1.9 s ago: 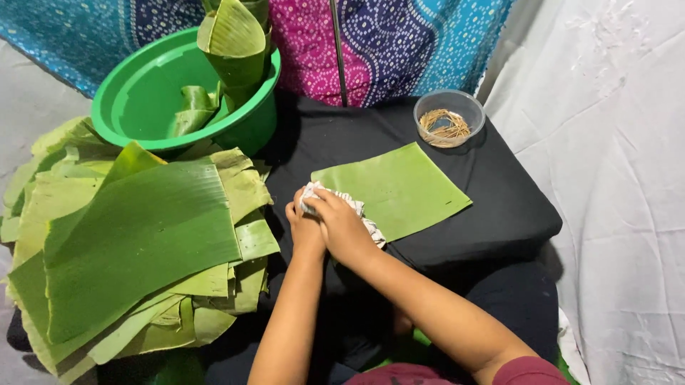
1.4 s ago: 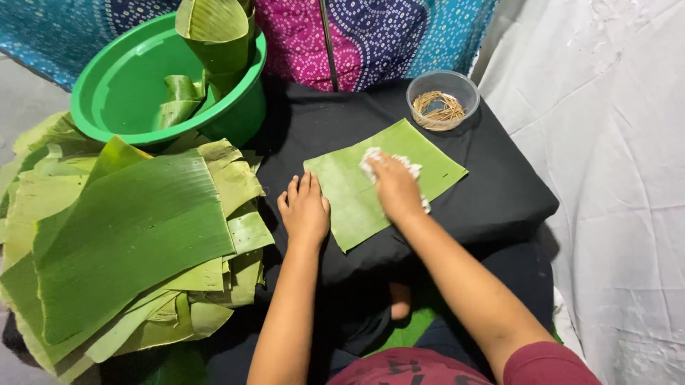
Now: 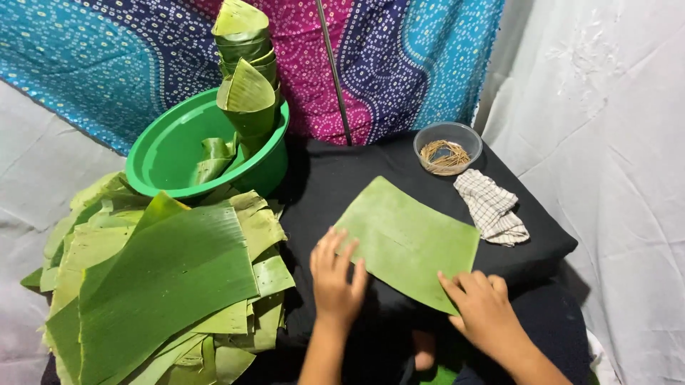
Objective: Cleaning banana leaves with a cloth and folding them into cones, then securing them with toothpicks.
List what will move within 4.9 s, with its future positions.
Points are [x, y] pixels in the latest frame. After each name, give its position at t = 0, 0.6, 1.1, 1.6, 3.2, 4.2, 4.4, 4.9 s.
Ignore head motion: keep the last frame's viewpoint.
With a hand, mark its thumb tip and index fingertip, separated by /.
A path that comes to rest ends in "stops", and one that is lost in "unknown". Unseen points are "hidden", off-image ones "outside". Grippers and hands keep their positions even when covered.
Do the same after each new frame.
smaller banana leaf piece: [407, 242] [402, 277] [405, 271] [396, 252] [417, 301] [413, 295] [405, 295] [395, 280]
left hand: [361, 261]/[356, 242] [405, 321]/[397, 305] [409, 314]/[390, 295] [389, 311]/[354, 266] [358, 298]/[365, 277] [383, 340]/[387, 295] [371, 314]/[381, 295] [359, 309]/[368, 282]
right hand: [454, 316]/[439, 275] [441, 264]/[419, 267] [408, 335]/[401, 303] [382, 328]/[370, 287] unknown

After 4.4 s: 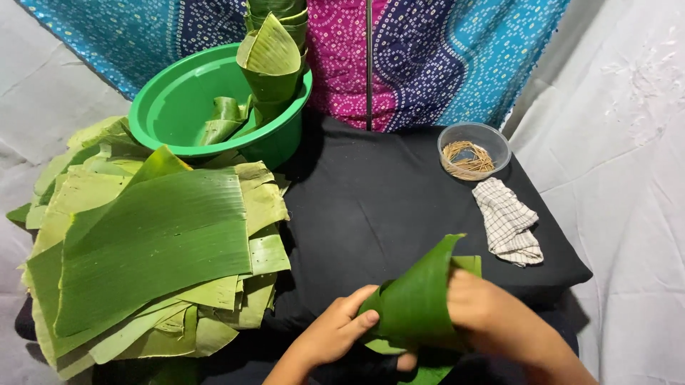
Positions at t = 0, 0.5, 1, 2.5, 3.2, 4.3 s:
smaller banana leaf piece: [417, 302] [408, 283] [412, 300] [406, 210] [388, 196] [367, 199]
left hand: [377, 314]/[387, 295] [367, 308]/[376, 280] outside/[406, 318] [422, 236]/[410, 216] [405, 215]/[395, 193] [389, 215]/[399, 195]
right hand: [424, 349]/[407, 308] [445, 268]/[443, 244] [439, 261]/[431, 247] [441, 198]/[438, 179] [462, 160]/[465, 161] [414, 211]/[411, 208]

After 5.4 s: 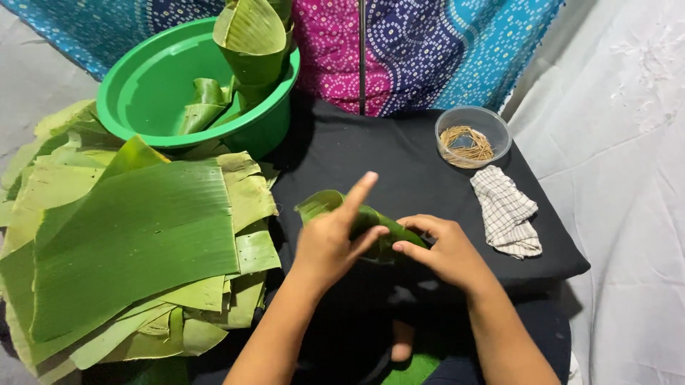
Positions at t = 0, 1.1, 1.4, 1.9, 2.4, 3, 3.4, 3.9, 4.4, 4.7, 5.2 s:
smaller banana leaf piece: [362, 227] outside [263, 19] [260, 30] stops
larger banana leaf piece: [133, 237] [133, 237] [133, 237] [133, 237] [133, 237] [103, 212] [81, 208] [42, 229] outside [124, 196] [281, 213]
left hand: [378, 229]/[366, 177] [267, 50]/outside [262, 69]/[252, 46] [232, 164]/[214, 134] [156, 298]/[126, 289] [106, 308]/[102, 295] [78, 296]/[61, 301] [52, 328]/outside [164, 274]/[130, 274] [128, 311]/[56, 342] [238, 254]/[283, 206]
right hand: [400, 247]/[397, 226] [283, 39]/outside [286, 57]/outside [272, 118]/[257, 68] [197, 290]/[173, 256] [172, 260]/[163, 253] [155, 267]/[140, 267] [118, 252]/[118, 254] [64, 152]/[57, 163] [134, 74]/[140, 75] [316, 282]/[305, 271]

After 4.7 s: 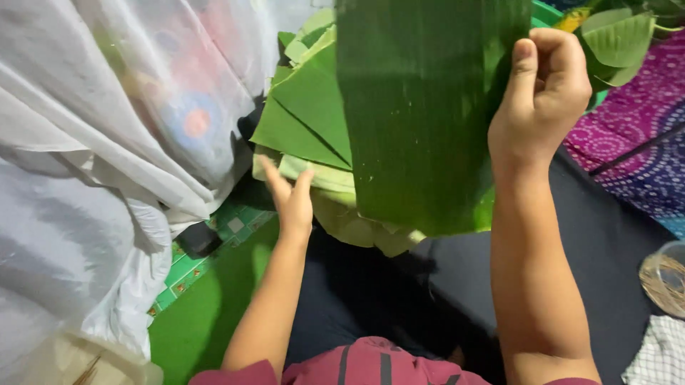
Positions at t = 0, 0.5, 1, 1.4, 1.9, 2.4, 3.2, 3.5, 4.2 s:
white checkered cloth: [661, 353] [661, 353] [661, 353] outside [510, 257] [640, 320] [564, 306] [649, 381] [527, 321]
larger banana leaf piece: [430, 112] [572, 210] [576, 321] [574, 317] [602, 339] [587, 329] [592, 341] [591, 346] [604, 343]
left hand: [313, 174]/[268, 156] [420, 205]/[478, 202] [468, 274]/[465, 216] [466, 263]/[482, 236] [461, 295]/[466, 258] [471, 301]/[472, 254] [465, 286]/[470, 256] [466, 289]/[471, 259] [472, 297]/[484, 279]
right hand: [522, 42]/[521, 45] [498, 277]/[503, 263] outside outside [486, 276]/[492, 252] [605, 328]/[609, 320] [529, 324]/[538, 298] [603, 384]/[624, 368] [497, 338]/[501, 315]

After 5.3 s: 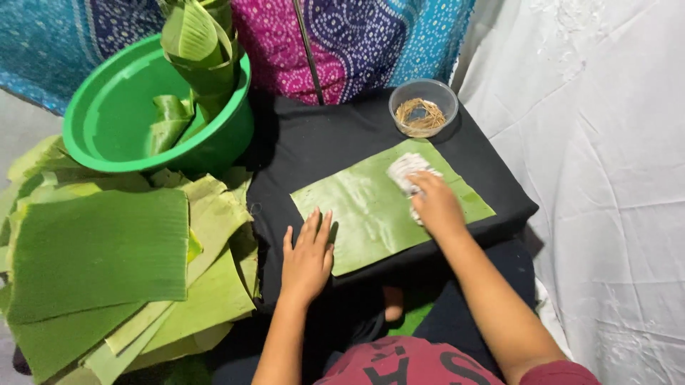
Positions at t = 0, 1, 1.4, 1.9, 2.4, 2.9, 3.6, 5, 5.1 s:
white checkered cloth: [413, 178] [423, 181] [335, 201] [450, 166] [477, 170] [466, 156] [339, 210] [413, 198] [358, 222]
larger banana leaf piece: [387, 205] [390, 204] [400, 196] [389, 205] [401, 235] [376, 215] [403, 223] [390, 225] [395, 220]
left hand: [330, 246]/[330, 210] [333, 247]/[338, 222] [340, 250]/[320, 214] [348, 266]/[349, 238] [297, 286]/[309, 267] [298, 229]/[277, 204] [328, 238]/[314, 219] [321, 235]/[310, 213] [320, 235]/[309, 212]
right hand: [417, 200]/[406, 181] [429, 209]/[416, 183] [341, 237]/[331, 209] [451, 192]/[442, 167] [482, 215]/[453, 192] [478, 179]/[466, 155] [337, 232]/[330, 217] [403, 212]/[399, 192] [359, 243]/[354, 223]

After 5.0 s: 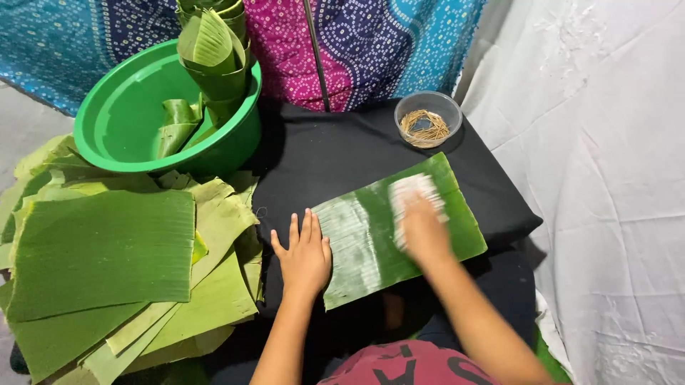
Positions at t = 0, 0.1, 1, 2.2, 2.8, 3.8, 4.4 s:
white checkered cloth: [416, 205] [363, 228] [482, 168] [483, 186] stops
larger banana leaf piece: [394, 231] [399, 227] [394, 224] [370, 251] [364, 264] [377, 279] [377, 257]
left hand: [325, 239]/[315, 217] [325, 239]/[314, 216] [348, 313]/[362, 249] [330, 275]/[339, 241] [325, 318]/[329, 268] [320, 277]/[332, 253] [322, 282]/[328, 252]
right hand: [407, 219]/[404, 200] [363, 248]/[359, 228] [469, 190]/[463, 179] [361, 251]/[360, 233] [389, 279]/[371, 267] [403, 265]/[401, 271] [412, 273]/[376, 258]

